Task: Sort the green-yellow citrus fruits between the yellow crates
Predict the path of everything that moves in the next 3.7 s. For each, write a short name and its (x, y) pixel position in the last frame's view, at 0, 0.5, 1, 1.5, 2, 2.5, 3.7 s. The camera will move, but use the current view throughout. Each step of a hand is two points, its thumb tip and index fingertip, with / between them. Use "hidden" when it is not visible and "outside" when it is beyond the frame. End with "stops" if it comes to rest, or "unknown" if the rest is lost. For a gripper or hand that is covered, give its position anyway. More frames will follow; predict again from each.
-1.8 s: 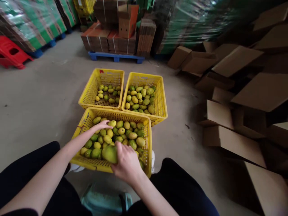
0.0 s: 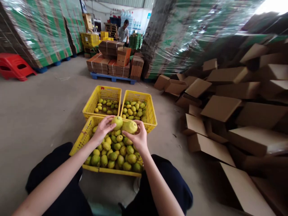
large oblong green-yellow citrus: (130, 127) (127, 126) (122, 130) (126, 130) (125, 127) (125, 133) (119, 128)
small yellow citrus: (117, 123) (117, 122) (110, 129) (114, 126) (112, 126) (115, 130) (111, 123)
left hand: (117, 123)/(115, 116) (117, 124)/(116, 118) (117, 123)/(115, 124) (112, 117)/(118, 120) (110, 121)/(117, 121) (114, 122)/(121, 132) (114, 122)/(114, 120)
right hand: (123, 130)/(133, 122) (121, 130)/(131, 124) (126, 123)/(123, 126) (134, 118)/(123, 124) (128, 122)/(126, 123) (127, 122)/(122, 130) (124, 128)/(122, 127)

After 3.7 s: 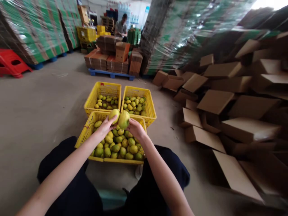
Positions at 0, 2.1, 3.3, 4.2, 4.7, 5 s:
large oblong green-yellow citrus: (124, 120) (128, 131) (138, 103) stops
large mostly yellow citrus: hidden hidden hidden hidden (125, 123) (147, 120)
left hand: (117, 116)/(117, 115) (113, 151)/(111, 146) (100, 145)/(104, 140) (107, 130)/(110, 128) (125, 116)/(125, 120) (123, 114)/(124, 117)
right hand: (127, 120)/(125, 120) (129, 125)/(125, 126) (131, 130)/(130, 130) (126, 146)/(124, 141) (139, 110)/(138, 111) (151, 112)/(146, 115)

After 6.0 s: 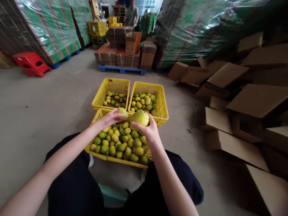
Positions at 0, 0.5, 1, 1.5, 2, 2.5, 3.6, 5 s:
large mostly yellow citrus: (140, 120) (135, 121) (139, 122) (132, 125) (137, 126) hidden (130, 138) (123, 142)
small half-green, half-yellow citrus: (122, 113) (120, 119) (123, 120) (119, 123) (120, 121) (117, 124) (111, 133) (112, 136)
left hand: (124, 116)/(124, 111) (122, 127)/(119, 112) (123, 126)/(124, 112) (120, 114)/(124, 115) (117, 114)/(124, 117) (115, 116)/(123, 123) (110, 141)/(111, 127) (111, 130)/(114, 133)
right hand: (131, 122)/(140, 114) (127, 125)/(137, 112) (131, 124)/(142, 115) (136, 116)/(131, 117) (143, 117)/(136, 119) unknown

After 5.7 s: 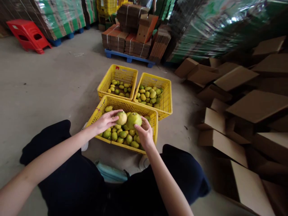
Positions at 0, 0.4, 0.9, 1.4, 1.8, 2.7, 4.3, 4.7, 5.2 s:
large mostly yellow citrus: (134, 121) (130, 125) (133, 123) (139, 119) (143, 114) (143, 112) (154, 126) (136, 129) (147, 111)
small half-green, half-yellow citrus: (121, 118) (116, 123) (117, 121) (121, 111) (127, 107) (125, 106) hidden hidden hidden
left hand: (119, 118)/(122, 111) (121, 120)/(120, 116) (116, 114)/(119, 115) (118, 105)/(126, 108) (124, 99)/(129, 104) (122, 99)/(129, 99) (117, 100)/(118, 102) (116, 126)/(113, 122) (114, 127)/(113, 123)
right hand: (134, 124)/(139, 118) (126, 126)/(129, 120) (138, 118)/(134, 117) (146, 112)/(135, 113) (149, 107)/(142, 108) (147, 114)/(148, 110) (159, 121)/(155, 118) (140, 121)/(136, 122) (151, 114)/(146, 114)

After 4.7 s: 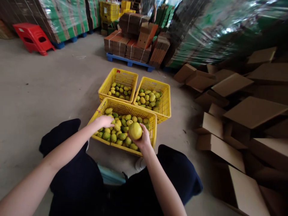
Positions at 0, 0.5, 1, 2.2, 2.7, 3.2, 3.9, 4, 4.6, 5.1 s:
large mostly yellow citrus: (135, 131) (146, 114) hidden hidden hidden hidden hidden hidden hidden hidden
large bumpy yellow-green citrus: hidden hidden hidden hidden hidden (134, 118) (154, 126) (157, 126) (153, 128) (151, 119)
green citrus: hidden hidden hidden hidden hidden hidden (106, 123) (106, 123) (113, 118) (121, 103)
right hand: (139, 123)/(135, 124) (150, 117)/(145, 116) (160, 123)/(165, 132) (160, 111)/(158, 117) (152, 113)/(153, 116) (153, 112)/(146, 113) (159, 121)/(156, 120) (163, 122)/(159, 120) (160, 123)/(153, 118) (155, 113)/(151, 110)

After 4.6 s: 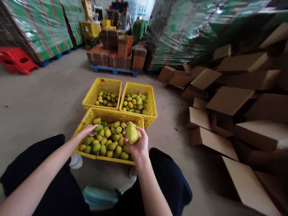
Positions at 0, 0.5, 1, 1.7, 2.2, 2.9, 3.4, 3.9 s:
large bumpy yellow-green citrus: (131, 133) (126, 124) (123, 124) (121, 119) (122, 119) (118, 120) (116, 125) (126, 125)
green citrus: (99, 128) (97, 112) (110, 121) (109, 119) (109, 120) (105, 121) (102, 116) (104, 120)
left hand: (100, 124)/(98, 126) (94, 101)/(102, 109) (111, 116)/(116, 120) (111, 124)/(110, 112) (109, 124)/(110, 112) (102, 125)/(108, 114) (101, 116)/(105, 112) (103, 110)/(110, 113)
right hand: (137, 127)/(131, 122) (128, 118)/(126, 115) (126, 116)/(121, 116) (116, 123)/(118, 113) (120, 120)/(116, 114) (115, 124)/(118, 110) (119, 119)/(118, 120) (129, 114)/(123, 119)

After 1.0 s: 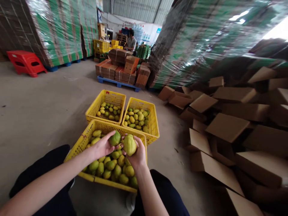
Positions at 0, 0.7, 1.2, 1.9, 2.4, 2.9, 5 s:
large bumpy yellow-green citrus: (130, 145) (129, 141) (129, 140) (126, 141) (122, 145) (132, 146) (125, 148)
green citrus: (115, 139) (116, 139) (115, 139) (110, 139) (108, 133) (109, 137) (113, 145)
left hand: (116, 133)/(121, 137) (117, 143)/(119, 131) (114, 143)/(117, 131) (107, 142)/(115, 133) (108, 134)/(111, 129) (108, 126)/(116, 130) (113, 133)/(117, 139)
right hand: (133, 137)/(128, 136) (123, 144)/(128, 134) (127, 140)/(124, 134) (122, 144)/(127, 131) (126, 138)/(124, 139) (136, 135)/(129, 139) (134, 138)/(125, 141)

